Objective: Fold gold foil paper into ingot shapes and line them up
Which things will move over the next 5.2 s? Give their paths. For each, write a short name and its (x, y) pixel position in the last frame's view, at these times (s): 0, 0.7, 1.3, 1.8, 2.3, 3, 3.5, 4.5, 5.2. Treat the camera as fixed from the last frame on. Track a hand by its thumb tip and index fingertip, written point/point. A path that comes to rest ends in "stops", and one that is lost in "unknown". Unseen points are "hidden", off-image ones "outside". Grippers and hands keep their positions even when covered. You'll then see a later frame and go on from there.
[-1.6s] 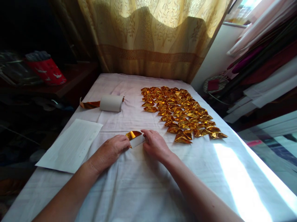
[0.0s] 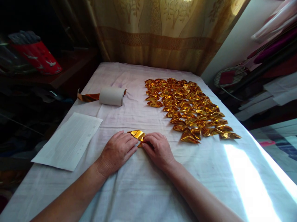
left hand: (136, 146)/(138, 144) (135, 151)/(140, 150) (127, 145)/(133, 141) (126, 142)/(130, 138) (132, 140)/(131, 140) (131, 139)/(133, 137) (130, 139)/(133, 135) (129, 140)/(133, 140) (142, 156)/(143, 140)
right hand: (143, 143)/(143, 144) (142, 145)/(143, 143) (141, 148)/(139, 145) (140, 148)/(139, 141) (142, 147)/(139, 140) (145, 137)/(144, 138) (144, 135)/(146, 137) (133, 152)/(133, 135) (141, 152)/(142, 135)

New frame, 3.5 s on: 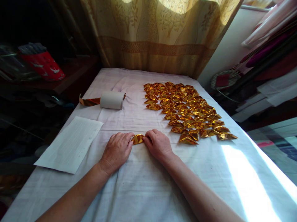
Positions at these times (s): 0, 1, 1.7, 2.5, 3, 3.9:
gold foil paper ingot: (138, 139) (133, 142) (139, 139) (138, 142) (137, 135) (139, 122)
left hand: (130, 141)/(133, 137) (129, 142)/(132, 142) (141, 158)/(142, 142) (132, 147)/(135, 145) (131, 136)/(132, 138) (133, 123)/(134, 121)
right hand: (144, 137)/(146, 139) (133, 154)/(133, 137) (141, 154)/(141, 137) (143, 149)/(140, 139) (144, 135)/(142, 137) (146, 122)/(141, 121)

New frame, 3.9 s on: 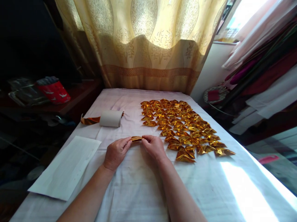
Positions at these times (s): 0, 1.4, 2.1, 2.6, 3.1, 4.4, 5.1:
gold foil paper ingot: (136, 139) (134, 140) (133, 140) (136, 140) (137, 139) (151, 131) (151, 131)
left hand: (130, 141)/(132, 138) (126, 140)/(127, 142) (127, 140)/(127, 143) (130, 141)/(130, 144) (131, 141)/(131, 142) (121, 131)/(122, 130) (108, 122)/(107, 116)
right hand: (143, 139)/(139, 139) (142, 139)/(140, 140) (140, 140)/(138, 142) (142, 139)/(140, 142) (145, 137)/(144, 138) (147, 142)/(144, 143) (147, 143)/(144, 143)

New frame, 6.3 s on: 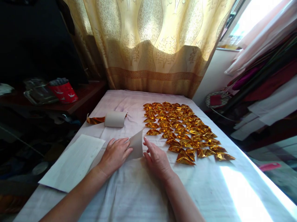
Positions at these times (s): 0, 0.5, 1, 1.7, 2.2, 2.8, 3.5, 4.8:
gold foil sheet with grey backing: (133, 147) (141, 154) (144, 159) (142, 154) (142, 156) (142, 157) (140, 149) (140, 149)
left hand: (130, 149)/(132, 144) (142, 168)/(144, 153) (137, 160)/(138, 162) (135, 151)/(136, 148) (136, 152)/(137, 150) (136, 152)/(137, 152) (135, 144)/(133, 145) (135, 144)/(132, 147)
right hand: (148, 152)/(143, 138) (152, 163)/(145, 157) (152, 164)/(149, 162) (150, 152)/(150, 149) (151, 152)/(149, 151) (150, 153)/(148, 153) (147, 139)/(148, 144) (149, 141)/(148, 145)

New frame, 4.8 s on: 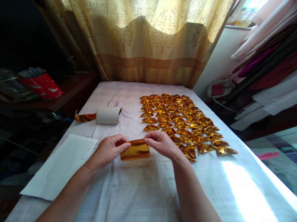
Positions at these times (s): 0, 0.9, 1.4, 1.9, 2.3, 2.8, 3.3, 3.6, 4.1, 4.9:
left hand: (130, 144)/(127, 147) (128, 145)/(126, 148) (129, 145)/(130, 146) (132, 146)/(131, 148) (135, 151)/(131, 149) (136, 154)/(132, 151) (136, 155)/(133, 151) stops
right hand: (145, 140)/(144, 144) (147, 143)/(144, 146) (149, 144)/(147, 146) (146, 145)/(144, 148) (142, 146)/(140, 147) (142, 152)/(141, 152) (138, 150)/(141, 150) (139, 149)/(141, 150) (140, 152)/(141, 150) (141, 157)/(140, 150)

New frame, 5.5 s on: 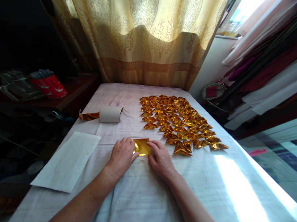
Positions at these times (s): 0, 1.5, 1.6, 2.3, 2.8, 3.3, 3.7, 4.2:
left hand: (136, 154)/(134, 148) (130, 155)/(134, 147) (129, 155)/(134, 147) (128, 154)/(134, 144) (128, 154)/(134, 146) (127, 153)/(133, 146) (147, 178)/(147, 156) (131, 184)/(134, 157)
right hand: (151, 154)/(146, 144) (143, 168)/(141, 154) (144, 167)/(142, 154) (134, 172)/(132, 155) (151, 164)/(149, 153) (145, 153)/(141, 144) (147, 153)/(142, 144) unknown

